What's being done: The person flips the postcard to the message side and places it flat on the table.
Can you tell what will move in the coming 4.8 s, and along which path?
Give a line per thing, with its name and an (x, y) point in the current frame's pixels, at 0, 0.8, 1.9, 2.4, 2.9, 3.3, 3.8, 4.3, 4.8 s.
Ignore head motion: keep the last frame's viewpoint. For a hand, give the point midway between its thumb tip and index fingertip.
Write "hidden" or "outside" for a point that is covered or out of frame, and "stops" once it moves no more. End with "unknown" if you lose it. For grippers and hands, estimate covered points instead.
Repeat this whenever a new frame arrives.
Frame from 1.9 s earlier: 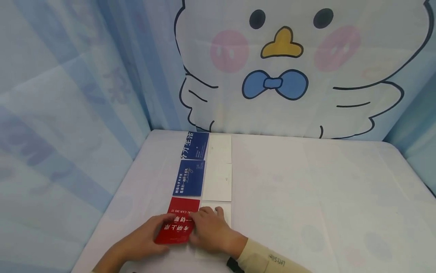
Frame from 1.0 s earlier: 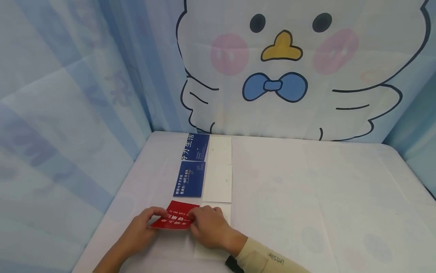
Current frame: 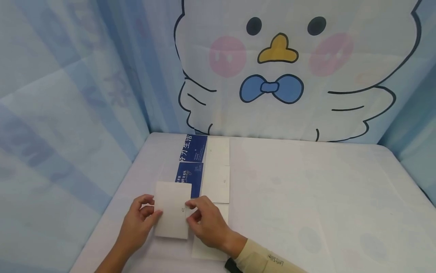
red postcard with white back: (172, 210) (177, 216) (176, 223) stops
left hand: (160, 203) (167, 214) (166, 220) (166, 222) (167, 223) (168, 223) (168, 223) (168, 223) (170, 205)
right hand: (189, 212) (192, 214) (191, 219) (191, 221) (191, 221) (191, 221) (191, 220) (190, 222) (193, 207)

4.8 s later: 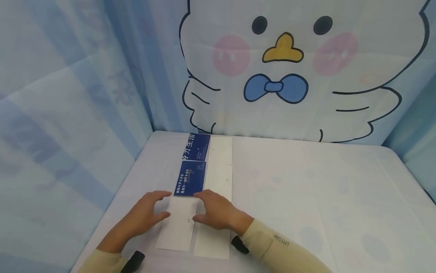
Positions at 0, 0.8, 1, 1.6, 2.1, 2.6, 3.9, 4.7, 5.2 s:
blue postcard with small text and white back: (191, 178) (190, 178) (191, 178) (191, 176) (190, 174) (188, 174) (187, 169) (188, 174) (190, 176)
left hand: (173, 203) (187, 179) (186, 181) (186, 183) (184, 182) (178, 180) (176, 164) (180, 169) (181, 172)
right hand: (195, 205) (198, 180) (199, 183) (199, 182) (202, 177) (200, 175) (201, 165) (203, 170) (203, 172)

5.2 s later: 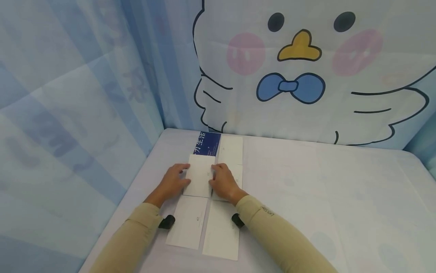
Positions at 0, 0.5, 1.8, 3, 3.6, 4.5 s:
left hand: (191, 171) (191, 173) (190, 175) (191, 173) (198, 152) (201, 152)
right hand: (213, 171) (212, 175) (210, 179) (211, 176) (218, 153) (214, 153)

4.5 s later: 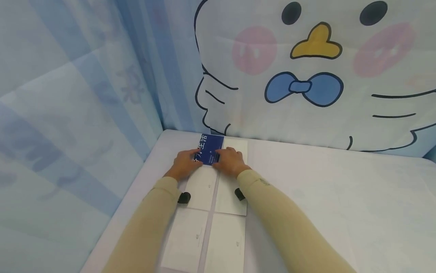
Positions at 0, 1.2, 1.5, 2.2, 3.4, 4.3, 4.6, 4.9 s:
left hand: (202, 156) (199, 154) (197, 153) (198, 149) (198, 144) (200, 147) stops
right hand: (216, 158) (218, 154) (218, 153) (222, 149) (221, 142) (222, 149) (222, 150) (220, 153)

